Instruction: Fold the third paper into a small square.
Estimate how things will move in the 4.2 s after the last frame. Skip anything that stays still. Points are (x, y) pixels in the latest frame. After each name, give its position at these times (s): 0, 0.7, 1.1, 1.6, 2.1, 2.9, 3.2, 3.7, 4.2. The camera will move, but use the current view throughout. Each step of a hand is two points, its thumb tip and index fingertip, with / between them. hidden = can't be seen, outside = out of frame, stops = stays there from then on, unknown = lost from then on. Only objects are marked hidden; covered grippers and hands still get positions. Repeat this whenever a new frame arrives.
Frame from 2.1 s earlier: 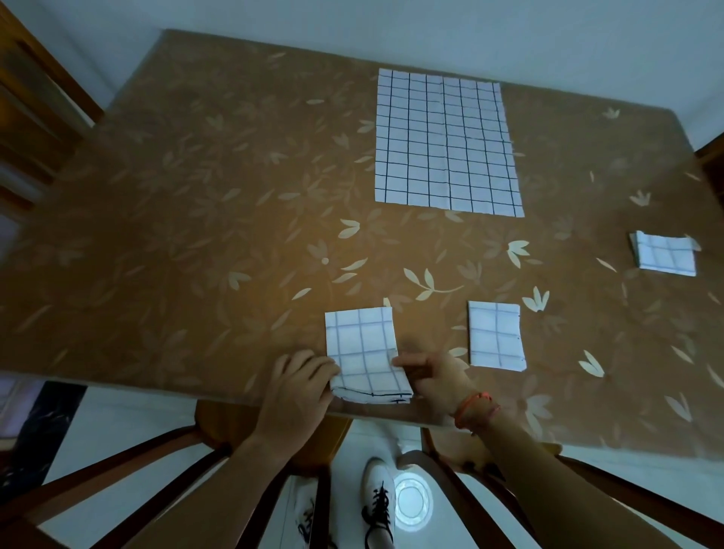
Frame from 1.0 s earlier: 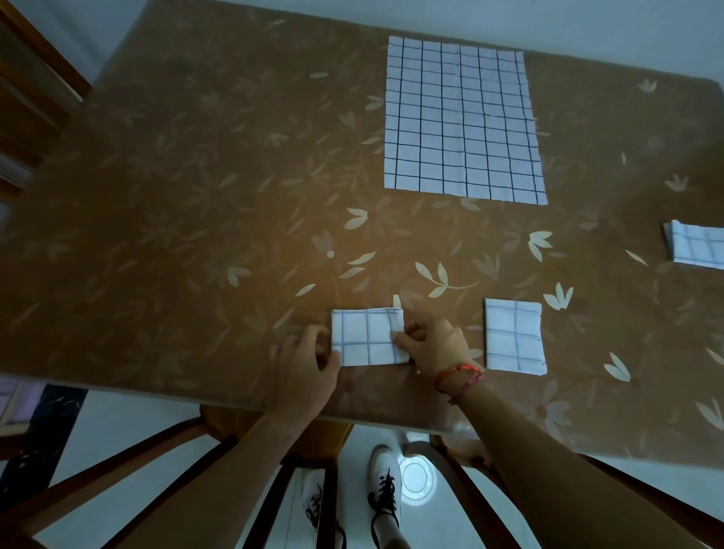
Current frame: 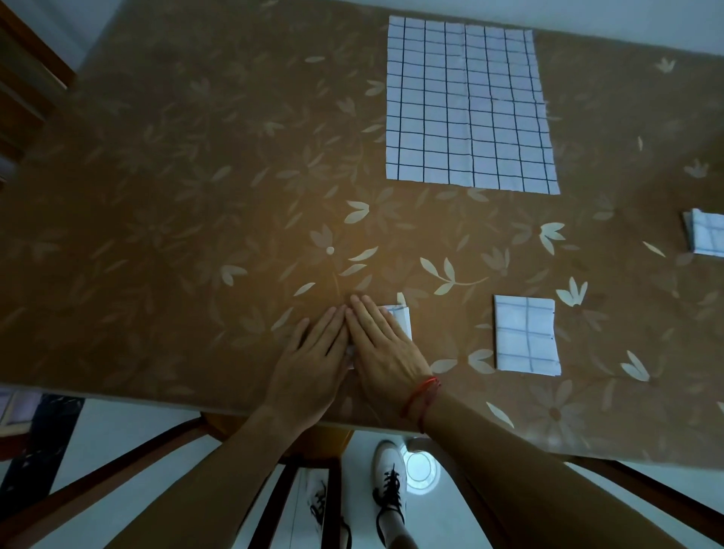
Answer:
small folded white checked paper: (395, 318) (369, 337) (370, 337) (377, 346) (328, 322) (119, 357) (94, 315) (140, 283) (149, 273)
left hand: (346, 355)/(344, 321) (338, 350)/(337, 315) (340, 353)/(346, 319) (341, 334)/(364, 309) (295, 331)/(291, 320) (54, 364)/(50, 354) (43, 310)/(37, 303) (99, 279)/(104, 276) (109, 266)/(117, 262)
right hand: (349, 347)/(352, 310) (386, 349)/(396, 311) (382, 347)/(388, 301) (385, 317)/(372, 296) (367, 322)/(376, 322) (153, 350)/(167, 349) (125, 311)/(138, 314) (156, 282)/(170, 279) (166, 273)/(172, 269)

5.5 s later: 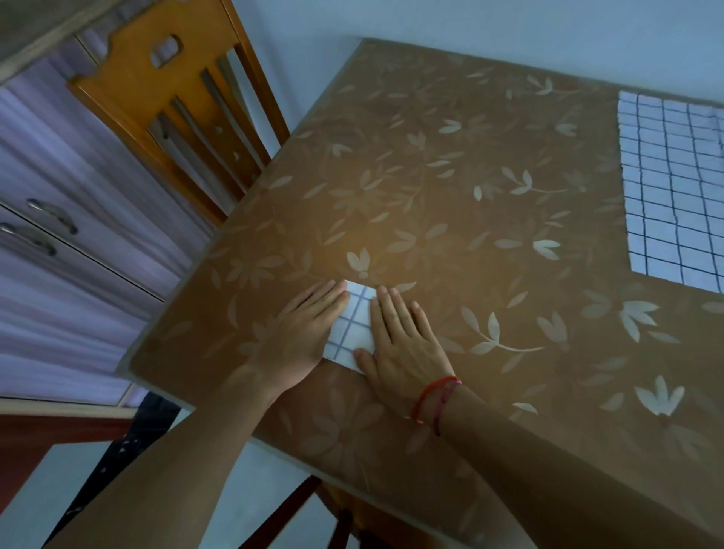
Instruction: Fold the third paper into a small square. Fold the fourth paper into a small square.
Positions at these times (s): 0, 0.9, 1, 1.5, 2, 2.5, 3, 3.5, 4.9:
white paper with black grid: (679, 190) (679, 190) (679, 190) (679, 190) (679, 190) (679, 190) (679, 190) (679, 190) (661, 199)
left hand: (328, 328)/(344, 292) (302, 305)/(314, 300) (304, 304)/(316, 299) (316, 309)/(328, 305) (314, 309)/(328, 306) (313, 309)/(326, 304) (446, 321)/(434, 302) outside/(688, 337) (706, 276)/(690, 241)
right hand: (360, 343)/(381, 300) (406, 320)/(391, 334) (405, 323)/(388, 337) (399, 313)/(380, 324) (395, 317)/(376, 322) (402, 316)/(383, 335) (541, 324)/(528, 312) outside outside

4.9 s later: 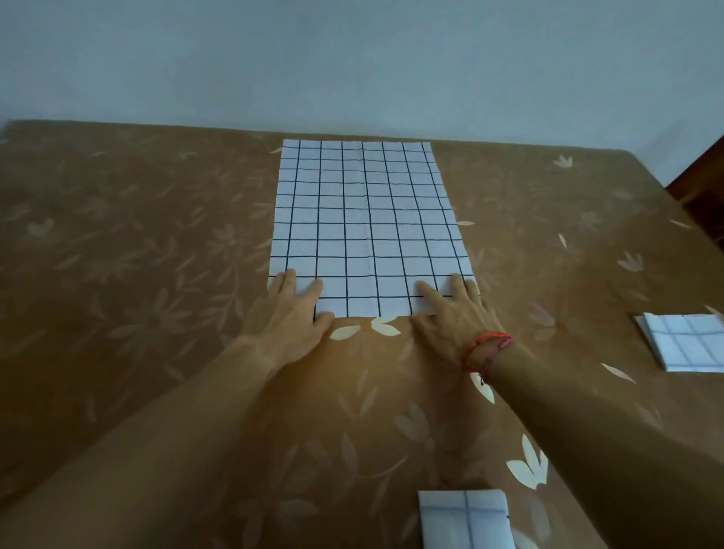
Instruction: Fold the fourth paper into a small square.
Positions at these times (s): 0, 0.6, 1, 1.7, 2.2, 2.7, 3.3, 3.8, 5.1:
white paper with black grid: (368, 222) (354, 230) (308, 257) (220, 437) outside outside outside outside outside
left hand: (328, 305)/(319, 272) (268, 313)/(280, 295) (163, 347)/(172, 357) outside unknown

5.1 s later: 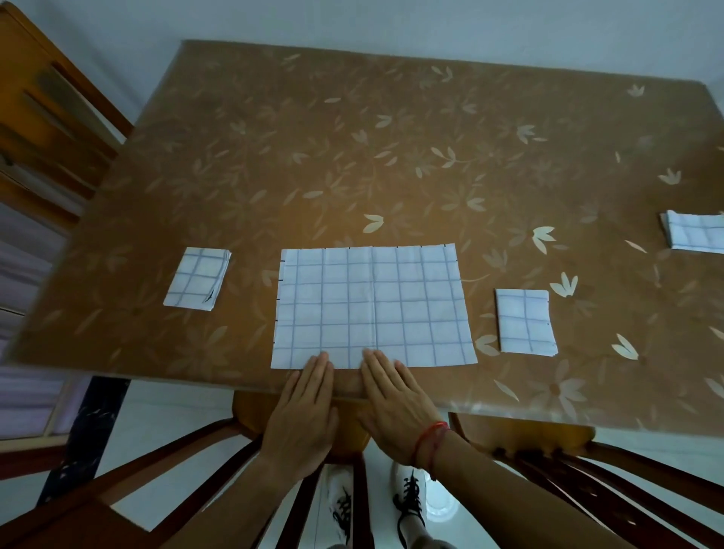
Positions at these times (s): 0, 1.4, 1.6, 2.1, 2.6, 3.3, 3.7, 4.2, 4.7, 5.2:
left hand: (331, 398)/(324, 366) (359, 383)/(356, 350) (357, 386)/(358, 350) (355, 387)/(356, 350) (353, 386)/(355, 351) (351, 383)/(354, 352) (350, 385)/(353, 353) (358, 396)/(363, 364) (361, 392)/(360, 356) (387, 371)/(375, 336)
right hand: (359, 407)/(370, 366) (450, 366)/(458, 334) (453, 345)/(466, 325) (463, 299)/(466, 316) (450, 303)/(462, 318) (452, 306)/(464, 311) (448, 326)/(464, 327) (456, 339)/(460, 333) (449, 317)/(458, 316) (458, 327)/(467, 330)

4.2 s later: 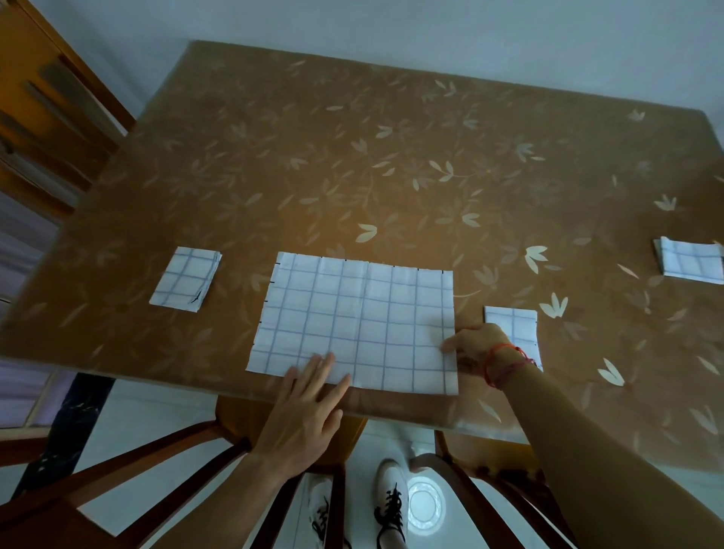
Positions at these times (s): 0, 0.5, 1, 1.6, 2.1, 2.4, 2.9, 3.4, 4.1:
white paper with black grid: (359, 323) (360, 322) (373, 312) (374, 314) (371, 344) (367, 338) (360, 316) (353, 303) (355, 302)
left hand: (338, 407)/(346, 375) (342, 404)/(344, 366) (370, 383)/(360, 346) (349, 374)/(361, 337) (328, 392)/(345, 366) (300, 400)/(316, 379) (299, 355)/(301, 372) (296, 314)/(294, 327) (300, 328)/(297, 314)
right hand: (441, 354)/(446, 349) (435, 332)/(444, 332) (443, 343)/(451, 346) (422, 404)/(438, 394) (494, 420)/(500, 393) unknown

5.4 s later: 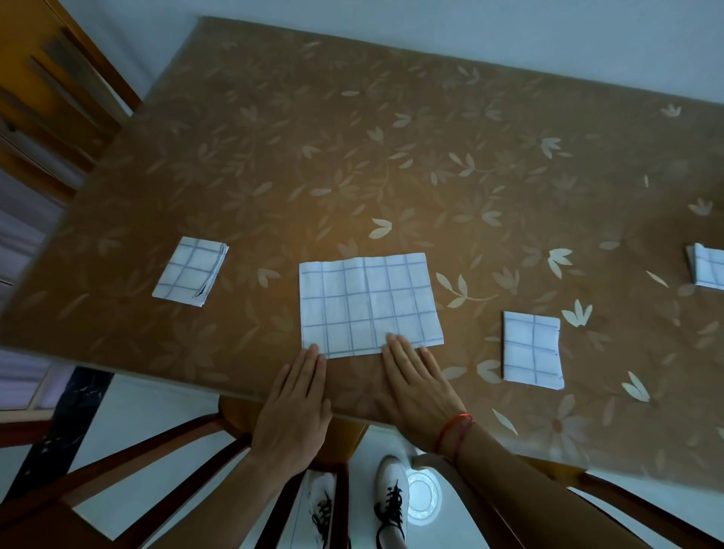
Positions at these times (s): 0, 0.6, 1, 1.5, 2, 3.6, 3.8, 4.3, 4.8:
white paper with black grid: (369, 304) (369, 304) (369, 304) (370, 305) (380, 301) (384, 355) (384, 348) (386, 325) (383, 323)
left hand: (326, 395)/(317, 356) (326, 395)/(318, 355) (327, 393)/(319, 355) (324, 392)/(319, 354) (328, 387)/(322, 349) (336, 407)/(342, 373) (330, 397)/(337, 369) (335, 342)/(332, 352) (338, 331)/(327, 341)
right hand: (380, 388)/(391, 351) (418, 360)/(427, 328) (450, 323)/(453, 339) (423, 284)/(437, 295) (428, 298)/(434, 299) (420, 379)/(419, 375) (468, 412)/(461, 431) (426, 338)/(435, 343) (423, 328)/(431, 320)

